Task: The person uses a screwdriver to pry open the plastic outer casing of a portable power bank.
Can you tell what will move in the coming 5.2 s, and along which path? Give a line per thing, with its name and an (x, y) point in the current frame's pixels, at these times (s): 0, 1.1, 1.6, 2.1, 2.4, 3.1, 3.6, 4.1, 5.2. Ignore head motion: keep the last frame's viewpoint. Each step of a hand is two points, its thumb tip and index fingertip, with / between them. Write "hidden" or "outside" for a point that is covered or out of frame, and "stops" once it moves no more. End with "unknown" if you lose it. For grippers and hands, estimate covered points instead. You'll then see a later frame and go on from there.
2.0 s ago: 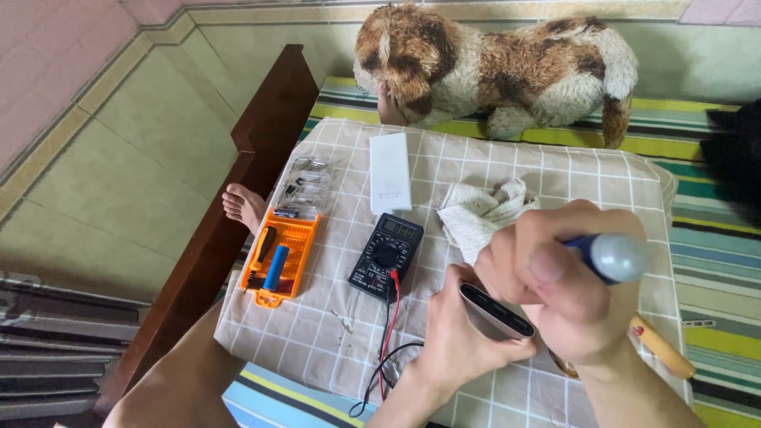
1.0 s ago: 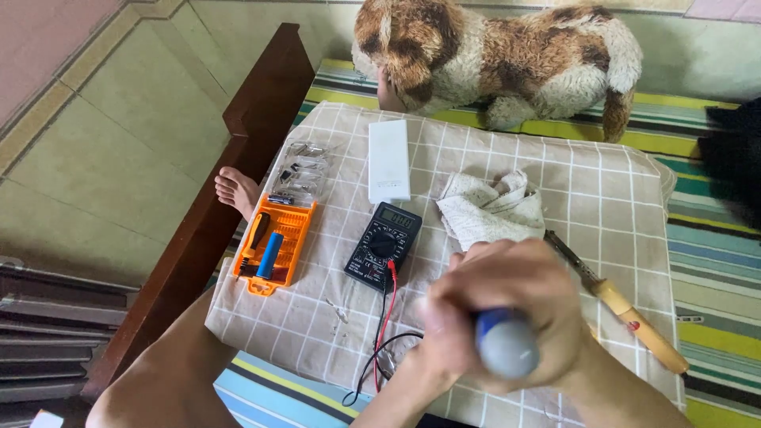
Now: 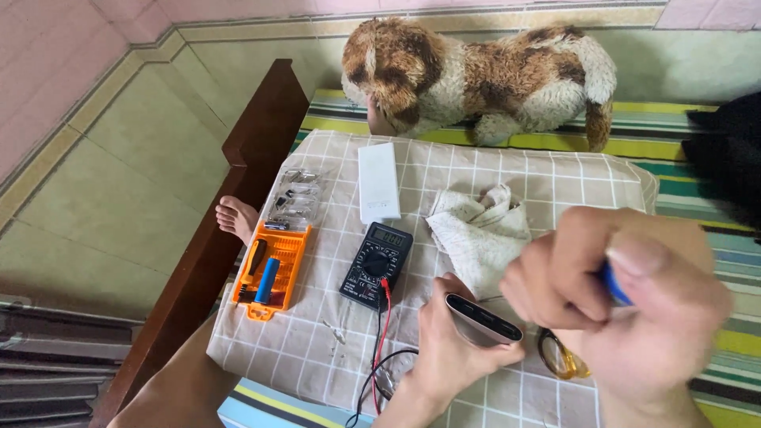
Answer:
blue-handled screwdriver: (583, 289) (542, 307) (514, 322) (549, 253) (596, 300) (553, 314) (525, 325) (543, 315) (539, 301)
metallic power bank with black end: (482, 322) (481, 325) (466, 317) (482, 330) (482, 327) (481, 324) (476, 324) (484, 327) (477, 321)
right hand: (624, 247)/(601, 308) (584, 277)/(563, 335) (546, 297)/(526, 357) (612, 180)/(578, 245) (672, 274)/(627, 333) (595, 284)/(569, 343) (562, 310)/(541, 363) (585, 289)/(561, 347) (578, 263)/(552, 322)

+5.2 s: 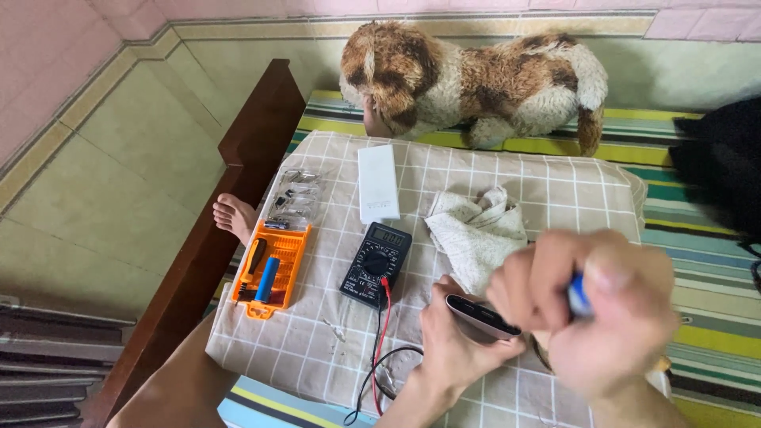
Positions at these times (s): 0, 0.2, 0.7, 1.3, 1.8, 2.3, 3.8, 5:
blue-handled screwdriver: (555, 297) (539, 292) (539, 291) (554, 218) (563, 246) (571, 230) (516, 222) (635, 235)
left hand: (523, 331)/(456, 282) (526, 332)/(456, 283) (523, 330)/(452, 278) (518, 327)/(461, 289) (521, 327)/(456, 279) (522, 328)/(463, 294) (524, 332)/(462, 295) (518, 341)/(458, 304)
right hand: (596, 260)/(567, 318) (562, 251)/(557, 309) (575, 245)/(536, 301) (604, 122)/(587, 178) (596, 182)/(564, 242) (619, 141)/(597, 204) (506, 189)/(505, 241) (673, 170)/(660, 238)

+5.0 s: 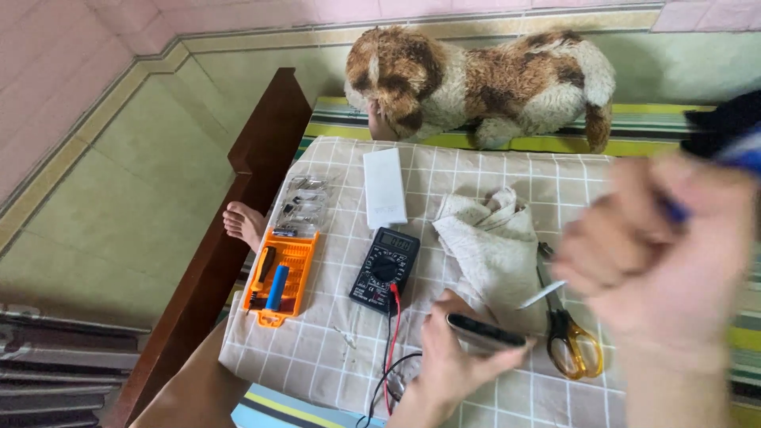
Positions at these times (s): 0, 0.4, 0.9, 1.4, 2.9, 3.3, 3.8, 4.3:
blue-handled screwdriver: (636, 235) (572, 222) (565, 218) (640, 274) (590, 225) (605, 235) (622, 233) (614, 239)
metallic power bank with black end: (485, 334) (484, 309) (475, 328) (476, 346) (486, 308) (488, 312) (492, 309) (485, 312)
left hand: (526, 343)/(465, 307) (512, 307)/(478, 298) (505, 338)/(502, 304) (503, 343)/(500, 323) (505, 325)/(507, 303) (501, 328)/(510, 296) (504, 332)/(515, 300) (504, 333)/(509, 304)
right hand: (671, 171)/(661, 238) (568, 211)/(545, 266) (521, 211)/(509, 201) (641, 261)/(646, 304) (623, 132)/(629, 189) (641, 138)/(649, 196) (662, 144)/(668, 201) (624, 152)/(642, 213)

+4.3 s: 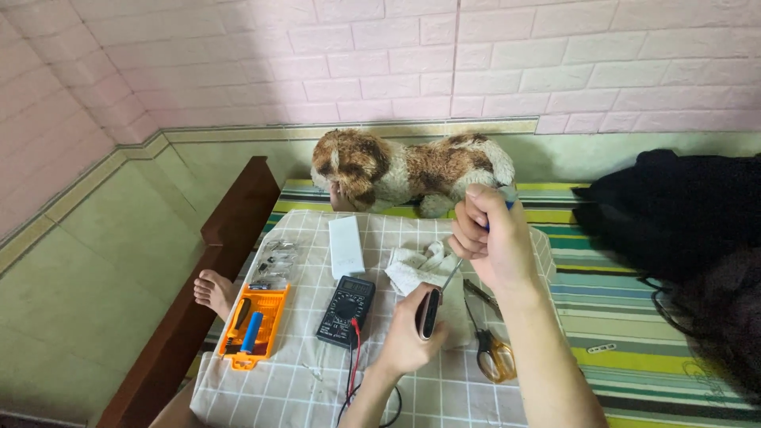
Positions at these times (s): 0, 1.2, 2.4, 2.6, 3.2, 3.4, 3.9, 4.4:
blue-handled screwdriver: (478, 235) (474, 223) (468, 221) (467, 219) (470, 217) (473, 218) (466, 225) (463, 222)
right hand: (474, 191)/(489, 222) (468, 184)/(485, 213) (456, 191)/(473, 217) (451, 192)/(468, 217) (449, 193)/(460, 220) (448, 193)/(461, 221) (449, 201)/(459, 222) (442, 206)/(443, 220)

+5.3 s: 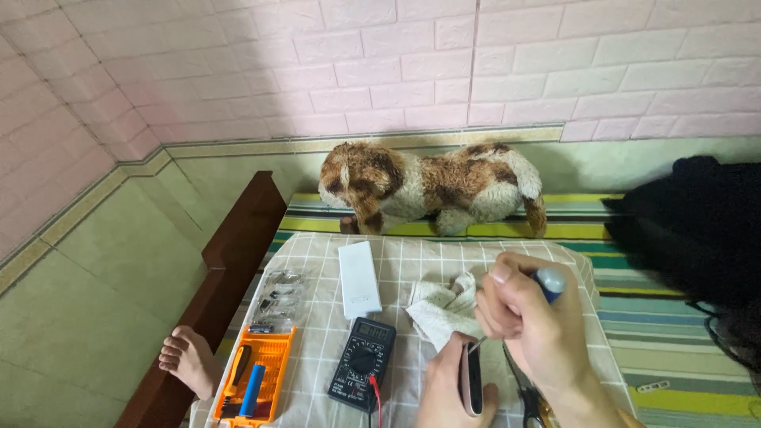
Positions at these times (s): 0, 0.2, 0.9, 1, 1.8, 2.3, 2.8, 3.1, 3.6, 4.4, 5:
blue-handled screwdriver: (521, 308) (520, 309) (499, 290) (503, 296) (489, 308) (501, 311) (518, 328) (522, 336) (526, 329) (513, 337) (504, 349)
metallic power bank with black end: (471, 377) (471, 381) (452, 375) (456, 379) (451, 390) (455, 396) (454, 398) (461, 396) (439, 372) (435, 392) (434, 397)
left hand: (483, 392)/(479, 357) (485, 397)/(481, 357) (480, 394)/(472, 370) (484, 402)/(474, 377) outside/(483, 394) outside/(495, 387) (464, 425)/(497, 388) (469, 419)/(492, 394) (461, 395)/(469, 367) (457, 407)/(467, 352) (450, 408)/(459, 362)
right hand: (498, 278)/(512, 314) (495, 277)/(512, 315) (485, 269)/(487, 276) (486, 269)/(490, 282) (518, 256)/(475, 274) (533, 248)/(508, 299) (546, 272)/(528, 327) (524, 277)/(516, 330) (536, 296)/(526, 338) (595, 292)/(539, 359) (578, 314)/(524, 370)

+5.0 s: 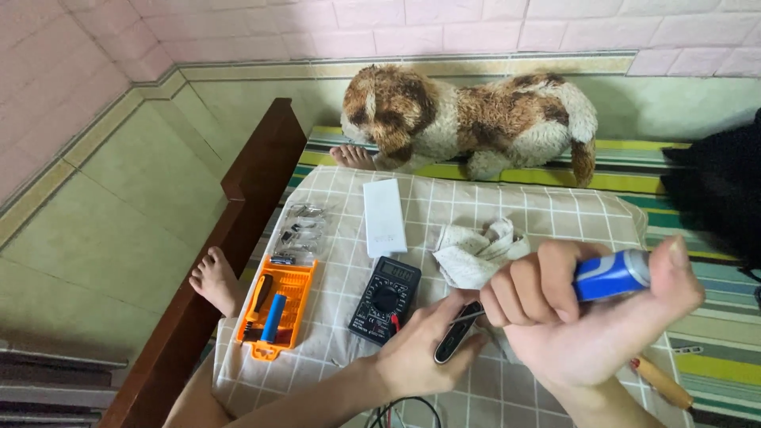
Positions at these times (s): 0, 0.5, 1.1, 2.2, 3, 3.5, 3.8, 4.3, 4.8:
blue-handled screwdriver: (559, 288) (559, 294) (544, 314) (559, 252) (580, 257) (576, 264) (557, 272) (517, 316) (533, 285)
metallic power bank with black end: (458, 333) (462, 329) (453, 323) (463, 317) (465, 327) (472, 335) stops
left hand: (474, 344)/(488, 300) (474, 339)/(492, 305) (465, 339)/(481, 293) (473, 330)/(486, 303) (474, 336)/(484, 310) (513, 373)/(467, 290) (517, 385)/(466, 288) (503, 381)/(479, 304) (496, 374)/(466, 310)
right hand: (676, 249)/(578, 313) (681, 260)/(581, 321) (651, 302)/(559, 344) (648, 192)/(591, 261) (693, 202)/(611, 274) (688, 228)/(604, 287) (673, 239)/(587, 291) (537, 336)/(508, 352) (623, 270)/(552, 308)

